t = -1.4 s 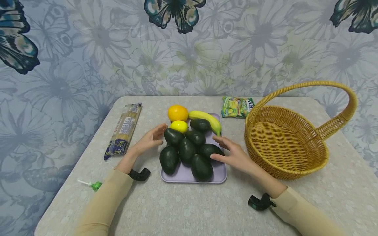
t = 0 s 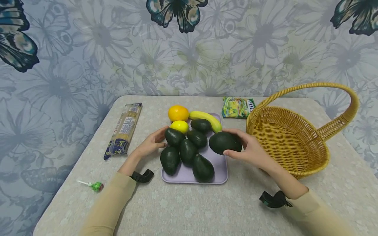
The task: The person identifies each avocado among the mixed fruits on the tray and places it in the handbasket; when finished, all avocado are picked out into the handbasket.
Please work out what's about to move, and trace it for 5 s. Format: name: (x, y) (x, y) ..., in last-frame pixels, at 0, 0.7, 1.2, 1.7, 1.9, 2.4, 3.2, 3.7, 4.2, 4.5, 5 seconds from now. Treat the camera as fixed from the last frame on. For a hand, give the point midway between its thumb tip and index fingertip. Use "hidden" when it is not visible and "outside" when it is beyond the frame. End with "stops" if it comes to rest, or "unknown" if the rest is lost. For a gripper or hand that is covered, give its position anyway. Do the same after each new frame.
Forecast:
dark green avocado: (226, 143) (281, 141) (279, 156) (280, 161) stops
dark green avocado: (203, 168) (203, 168) (203, 168) (203, 168) (203, 168) (203, 168) (203, 168) (211, 162) (263, 131) (275, 128) (266, 139)
right hand: (219, 142) (275, 139) (270, 154) (270, 144) (260, 141) (205, 155) (198, 166) (204, 160) (257, 130) (269, 127) (258, 138)

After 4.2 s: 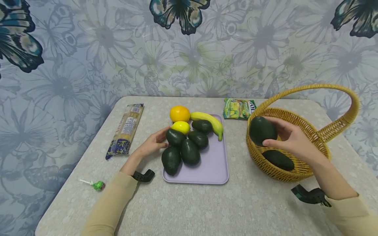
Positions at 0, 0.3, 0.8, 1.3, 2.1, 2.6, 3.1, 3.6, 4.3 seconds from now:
dark green avocado: (263, 131) (275, 129) (266, 140) (263, 136) stops
dark green avocado: (202, 126) (202, 126) (202, 126) (202, 126) (202, 126) (202, 126) (200, 126) (198, 126) (197, 112)
right hand: (257, 131) (269, 128) (259, 138) (262, 136) (207, 126) (199, 120) (196, 123) (193, 125) (194, 110)

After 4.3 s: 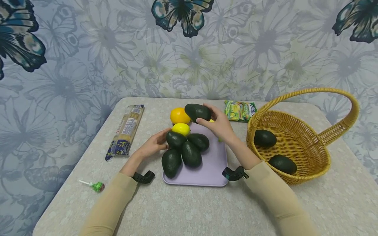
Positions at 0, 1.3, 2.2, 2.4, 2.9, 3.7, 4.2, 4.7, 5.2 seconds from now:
dark green avocado: (198, 113) (284, 137) (272, 148) (271, 150) (271, 153) stops
right hand: (195, 111) (283, 136) (268, 147) (266, 148) (266, 150) (211, 134) (198, 138) (196, 141) (197, 138)

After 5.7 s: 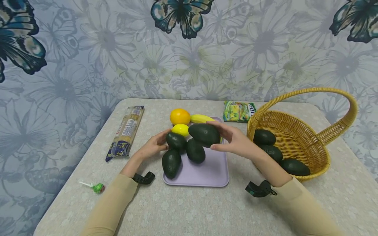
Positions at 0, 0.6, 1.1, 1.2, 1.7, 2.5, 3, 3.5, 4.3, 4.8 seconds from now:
dark green avocado: (204, 134) (264, 144) (292, 143) (292, 144) (290, 148) (285, 149) stops
dark green avocado: (196, 151) (196, 151) (196, 151) (196, 151) (196, 151) (196, 151) (196, 151) (196, 151) (198, 146) (199, 143)
right hand: (205, 134) (266, 141) (291, 141) (290, 142) (288, 147) (282, 146) (279, 148) (208, 144) (192, 144) (192, 143)

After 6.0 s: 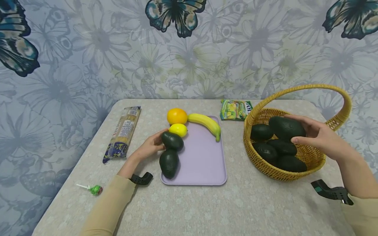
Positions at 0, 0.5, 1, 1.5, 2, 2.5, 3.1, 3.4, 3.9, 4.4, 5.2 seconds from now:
right hand: (284, 128) (286, 125) (278, 124) (276, 128) (280, 126) (284, 124) (196, 128) (177, 132) (169, 136) (170, 139) (173, 143)

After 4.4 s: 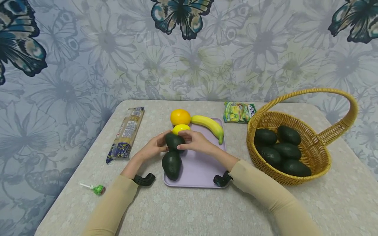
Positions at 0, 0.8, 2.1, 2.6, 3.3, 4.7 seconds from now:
dark green avocado: (175, 142) (180, 145) (290, 133) (305, 142) (310, 146) (305, 150)
right hand: (173, 140) (176, 144) (286, 133) (300, 140) (304, 144) (178, 151)

